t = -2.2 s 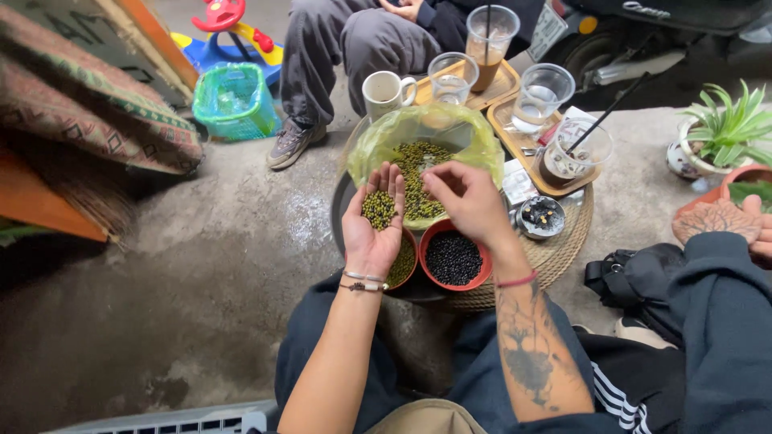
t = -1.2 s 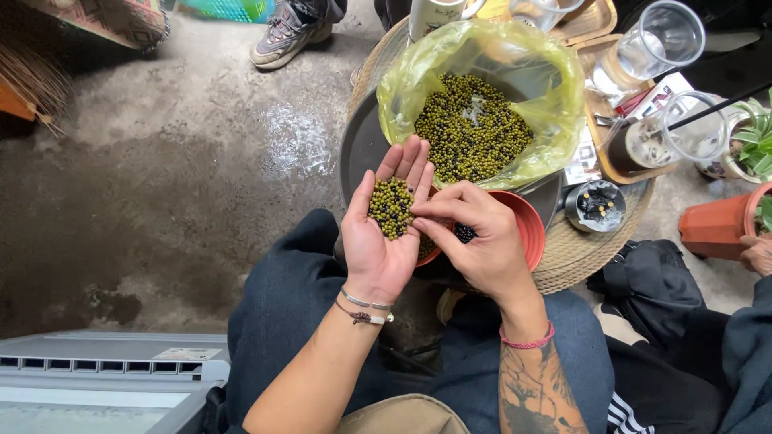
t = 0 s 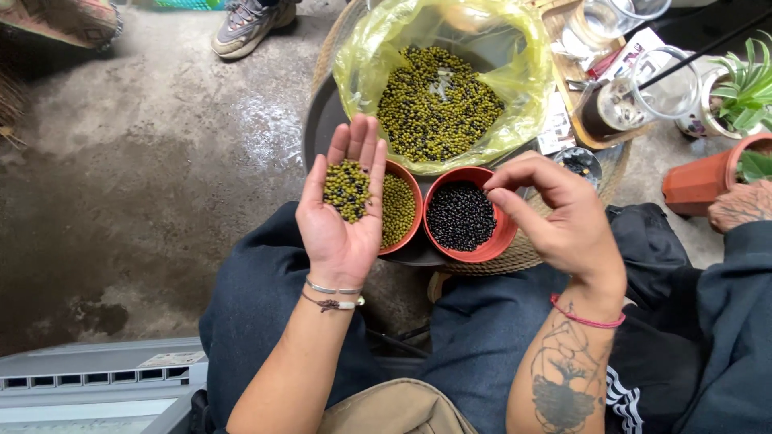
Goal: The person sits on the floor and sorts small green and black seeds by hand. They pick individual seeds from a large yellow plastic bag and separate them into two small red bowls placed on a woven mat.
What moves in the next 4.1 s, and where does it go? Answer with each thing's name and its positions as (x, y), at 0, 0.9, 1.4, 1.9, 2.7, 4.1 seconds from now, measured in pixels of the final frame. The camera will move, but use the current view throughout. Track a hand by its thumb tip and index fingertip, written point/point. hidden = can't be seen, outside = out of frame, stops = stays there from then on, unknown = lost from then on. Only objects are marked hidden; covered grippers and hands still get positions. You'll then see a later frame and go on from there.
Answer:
left hand: (322, 157)/(344, 126) (326, 159)/(348, 128) (335, 161)/(359, 134) (316, 159)/(335, 131) (324, 160)/(344, 132) (330, 160)/(357, 124)
right hand: (495, 192)/(490, 181) (378, 208)/(375, 198) (376, 213)/(380, 201) (371, 212)/(371, 206) (369, 211)/(372, 208) (369, 219)/(361, 213)

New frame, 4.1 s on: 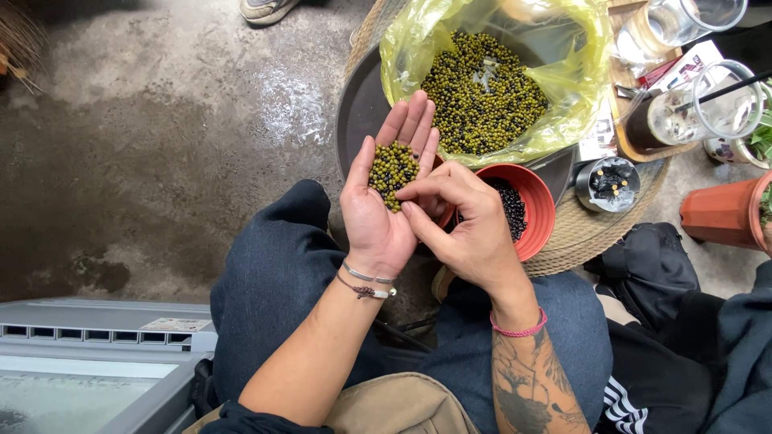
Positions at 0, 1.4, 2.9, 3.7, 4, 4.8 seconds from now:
right hand: (406, 205)/(400, 197) (408, 211)/(405, 201) (435, 213)/(428, 202) (409, 212)/(404, 204) (411, 211)/(408, 208) (433, 187)/(423, 186)

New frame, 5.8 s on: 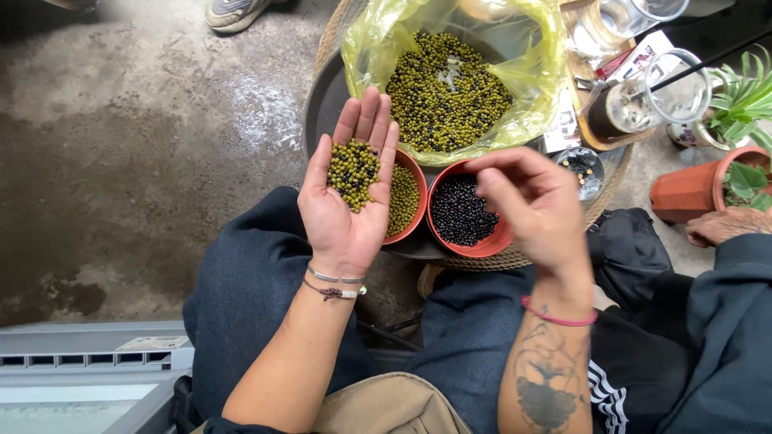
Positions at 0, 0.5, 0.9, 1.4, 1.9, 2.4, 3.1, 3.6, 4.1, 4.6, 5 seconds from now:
handful of mixed green and black seeds: (353, 174) (364, 177) (367, 178) (351, 175) (355, 174) (346, 172) (347, 173) (345, 172) (357, 176) (374, 183) (368, 181)
left hand: (327, 137)/(354, 101) (338, 141)/(367, 103) (344, 144)/(373, 107) (323, 140)/(348, 100) (327, 141)/(352, 100) (316, 140)/(337, 98) (320, 142)/(341, 105) (316, 141)/(334, 101) (330, 142)/(356, 102) (349, 149)/(377, 112) (342, 149)/(368, 109)
right hand: (482, 174)/(473, 165) (384, 195)/(400, 206) (378, 199)/(404, 206) (392, 199)/(413, 207) (377, 200)/(401, 201) (393, 199)/(398, 190) (374, 209)/(365, 202) (403, 199)/(399, 194) (466, 167)/(471, 189) (385, 198)/(416, 206) (389, 204)/(413, 207)

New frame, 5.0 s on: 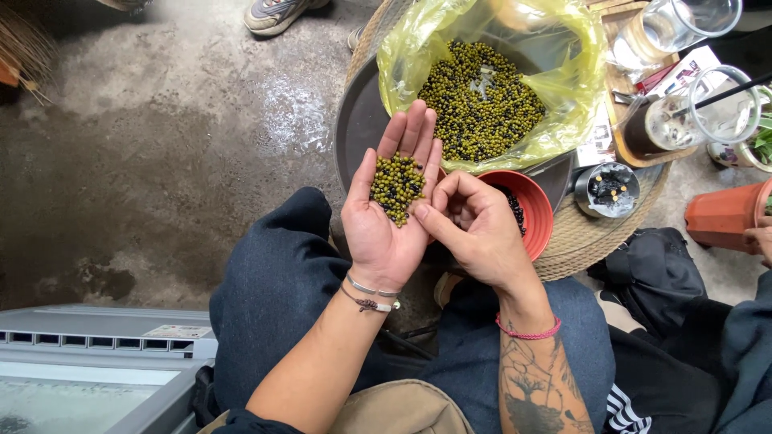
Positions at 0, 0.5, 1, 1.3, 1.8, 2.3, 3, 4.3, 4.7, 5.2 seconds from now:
handful of mixed green and black seeds: (397, 186) (391, 183) (394, 183) (381, 179) (379, 178) (378, 177) (383, 178) (392, 182) (383, 180) (385, 180)
left hand: (373, 152)/(402, 114) (366, 150)/(391, 112) (368, 150)/(396, 113) (354, 145)/(378, 106) (353, 146)/(377, 108) (352, 146)/(376, 107) (358, 145)/(380, 106) (365, 151)/(392, 113) (354, 149)/(379, 109) (357, 151)/(383, 111)
right hand: (417, 209)/(441, 213) (411, 206)/(436, 212) (405, 207)/(434, 205) (410, 208)/(427, 203) (399, 214)/(399, 200) (411, 206)/(415, 206) (485, 192)/(487, 193) (397, 210)/(436, 214) (409, 213)/(430, 217) (402, 214)/(433, 215)

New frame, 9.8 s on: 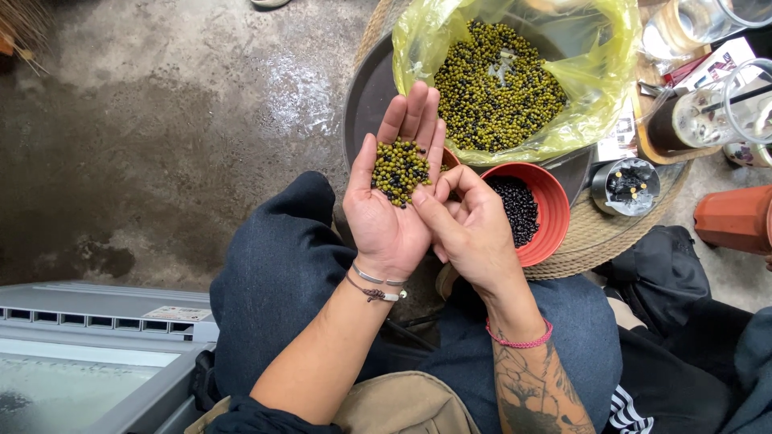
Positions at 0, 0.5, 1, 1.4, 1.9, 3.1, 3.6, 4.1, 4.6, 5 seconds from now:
handful of mixed green and black seeds: (401, 170) (393, 167) (376, 161) (374, 160) (314, 152) (360, 173) (380, 178) (387, 173) stops
left hand: (373, 138)/(401, 99) (365, 134)/(392, 94) (344, 130)/(366, 86) (341, 130)/(363, 89) (279, 119)/(287, 70) (336, 135)/(363, 98) (358, 141)/(389, 108) (367, 139)/(391, 107) stops
right hand: (416, 195)/(441, 203) (415, 193)/(434, 199) (416, 198)/(419, 195) (413, 196)/(419, 199) (540, 186)/(530, 175) (404, 199)/(403, 185) (404, 195)/(406, 184) (420, 193)/(421, 190) (412, 196)/(430, 194) (410, 201)/(432, 195)

